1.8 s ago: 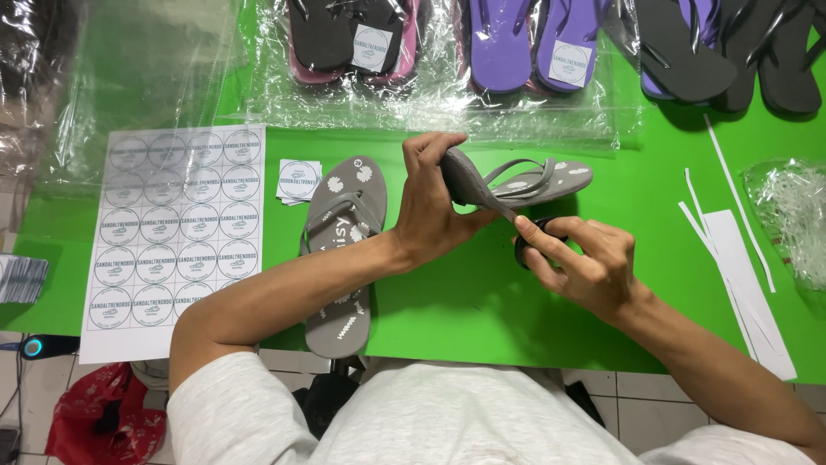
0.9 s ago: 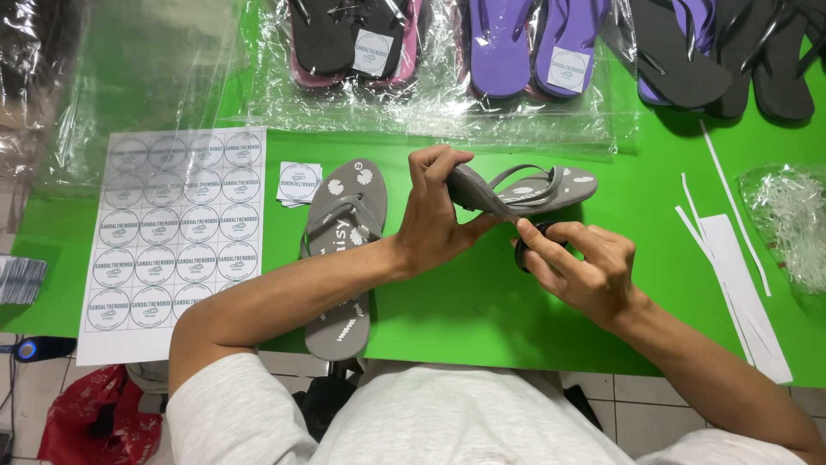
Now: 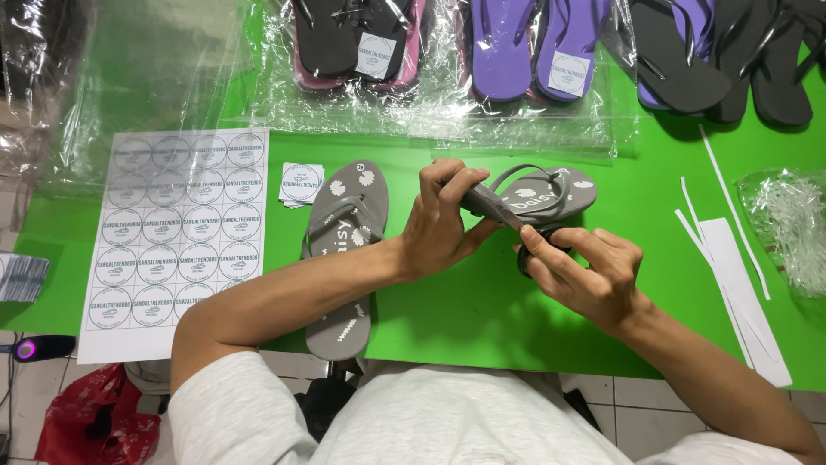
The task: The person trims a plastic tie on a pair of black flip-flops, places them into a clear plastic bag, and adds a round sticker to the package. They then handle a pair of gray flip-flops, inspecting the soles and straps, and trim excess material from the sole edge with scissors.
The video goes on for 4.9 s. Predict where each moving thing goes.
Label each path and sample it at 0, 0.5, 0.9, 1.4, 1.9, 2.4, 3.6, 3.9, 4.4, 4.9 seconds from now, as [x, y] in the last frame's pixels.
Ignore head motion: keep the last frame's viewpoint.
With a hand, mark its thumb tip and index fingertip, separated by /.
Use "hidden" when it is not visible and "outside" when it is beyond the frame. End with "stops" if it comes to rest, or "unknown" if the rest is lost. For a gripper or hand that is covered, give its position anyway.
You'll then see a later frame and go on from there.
gray daisy-print flip-flop: [520, 200] [518, 201] [521, 202] [518, 197] [509, 182] [497, 195] [483, 198] [478, 198] [475, 196] [464, 192]
black-handled scissors: [529, 240] [533, 242] [538, 243] [559, 246] [577, 247] [559, 247] [569, 251] [570, 256] stops
left hand: [505, 212]/[481, 165] [505, 213]/[481, 170] [507, 211]/[492, 173] [519, 221]/[500, 166] [509, 217]/[517, 188] [512, 221]/[516, 200] [509, 228]/[510, 214] [512, 234]/[512, 220] [513, 236]/[505, 221] [510, 234]/[495, 222]
right hand: [532, 248]/[520, 232] [536, 248]/[530, 230] [541, 248]/[531, 234] [572, 241]/[559, 260] [562, 252]/[586, 243] [557, 253]/[561, 244] [570, 251]/[573, 248] [563, 263]/[571, 255] [562, 258]/[569, 255] [558, 259]/[563, 257]

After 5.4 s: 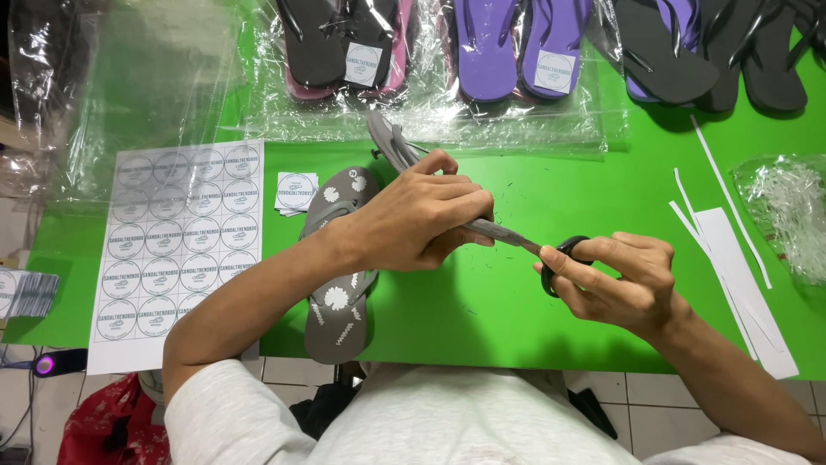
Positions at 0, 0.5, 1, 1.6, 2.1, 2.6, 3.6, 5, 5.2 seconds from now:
gray daisy-print flip-flop: [439, 189] [433, 187] [425, 184] [416, 180] [429, 202] [462, 137] [413, 127] stops
black-handled scissors: [549, 257] [545, 259] [539, 256] [533, 252] [537, 248] [586, 229] [532, 230] stops
left hand: [490, 235]/[477, 222] [490, 240]/[470, 227] [490, 244]/[465, 225] [480, 243]/[461, 221] [508, 256]/[482, 225] [512, 250]/[509, 201] [469, 200]/[475, 175] [484, 216]/[485, 188] [486, 218]/[487, 190]
right hand: [547, 260]/[545, 256] [549, 262]/[541, 258] [547, 262]/[529, 255] [539, 259]/[523, 252] [517, 251]/[536, 232] [538, 237]/[575, 218] [526, 242]/[528, 216] [539, 240]/[524, 226] [532, 243]/[521, 226]

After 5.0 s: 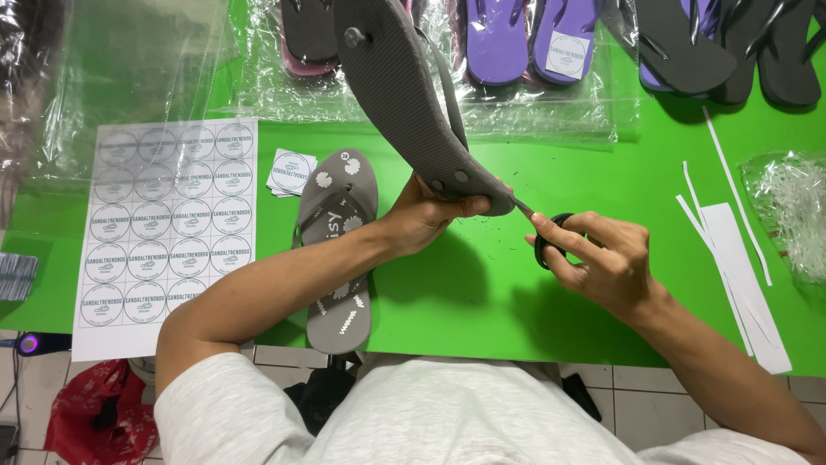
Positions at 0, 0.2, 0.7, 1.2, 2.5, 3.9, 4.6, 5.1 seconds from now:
gray daisy-print flip-flop: [413, 110] [416, 111] [423, 110] [429, 112] [436, 113] [474, 183] [467, 179] [465, 175]
black-handled scissors: [539, 225] [538, 228] [536, 228] [535, 227] [535, 229] [558, 222] [559, 237] [551, 237]
left hand: [490, 207]/[492, 178] [492, 209]/[495, 181] [494, 214]/[492, 186] [495, 215]/[493, 190] [502, 219]/[500, 197] [500, 241]/[481, 109] [495, 233]/[478, 114] [500, 228]/[473, 114]
right hand: [545, 233]/[532, 219] [538, 237]/[529, 219] [539, 237]/[528, 221] [538, 236]/[526, 219] [533, 231]/[527, 210] [558, 223]/[564, 202] [557, 242]/[558, 231] [550, 243]/[551, 232]

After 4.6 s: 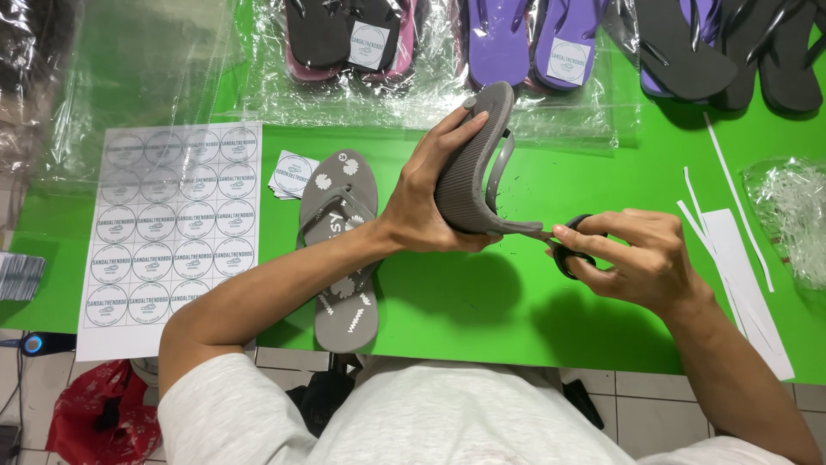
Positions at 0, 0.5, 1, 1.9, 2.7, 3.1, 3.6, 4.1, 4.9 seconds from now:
gray daisy-print flip-flop: [467, 183] [465, 180] [468, 171] [468, 165] [467, 162] [463, 163] [476, 191] [473, 198] [476, 199]
black-handled scissors: [559, 242] [551, 241] [541, 241] [529, 238] [517, 237] [551, 211] [571, 218] [547, 225] [536, 235]
left hand: [495, 237]/[479, 119] [500, 232]/[474, 120] [501, 225]/[469, 117] [505, 221]/[462, 117] [506, 218]/[456, 122] [514, 232]/[436, 116] [514, 235]/[447, 102] [506, 222]/[452, 116] [508, 230]/[465, 124]
right hand: [557, 247]/[558, 235] [550, 247]/[550, 237] [541, 247]/[541, 233] [525, 250]/[525, 233] [512, 248]/[514, 230] [545, 220]/[559, 197] [575, 216]/[566, 208] [546, 233]/[547, 214] [539, 243]/[526, 230]

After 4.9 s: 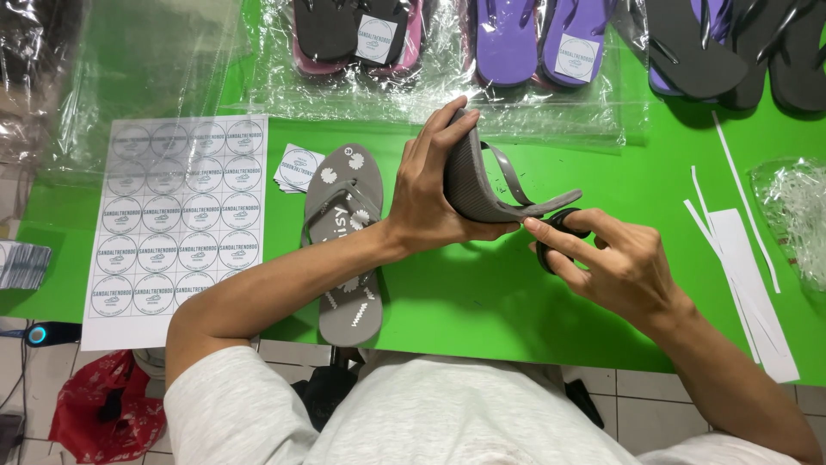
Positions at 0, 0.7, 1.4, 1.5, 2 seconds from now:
black-handled scissors: [542, 231] [525, 240] [516, 240] stops
left hand: [514, 226]/[474, 118] [512, 218]/[479, 120] [507, 213]/[475, 126] [506, 212]/[473, 124] [509, 207]/[467, 128]
right hand: [545, 239]/[533, 226] [534, 250]/[517, 232] [524, 251]/[507, 231] [524, 250]/[508, 229] [507, 249]/[506, 229]

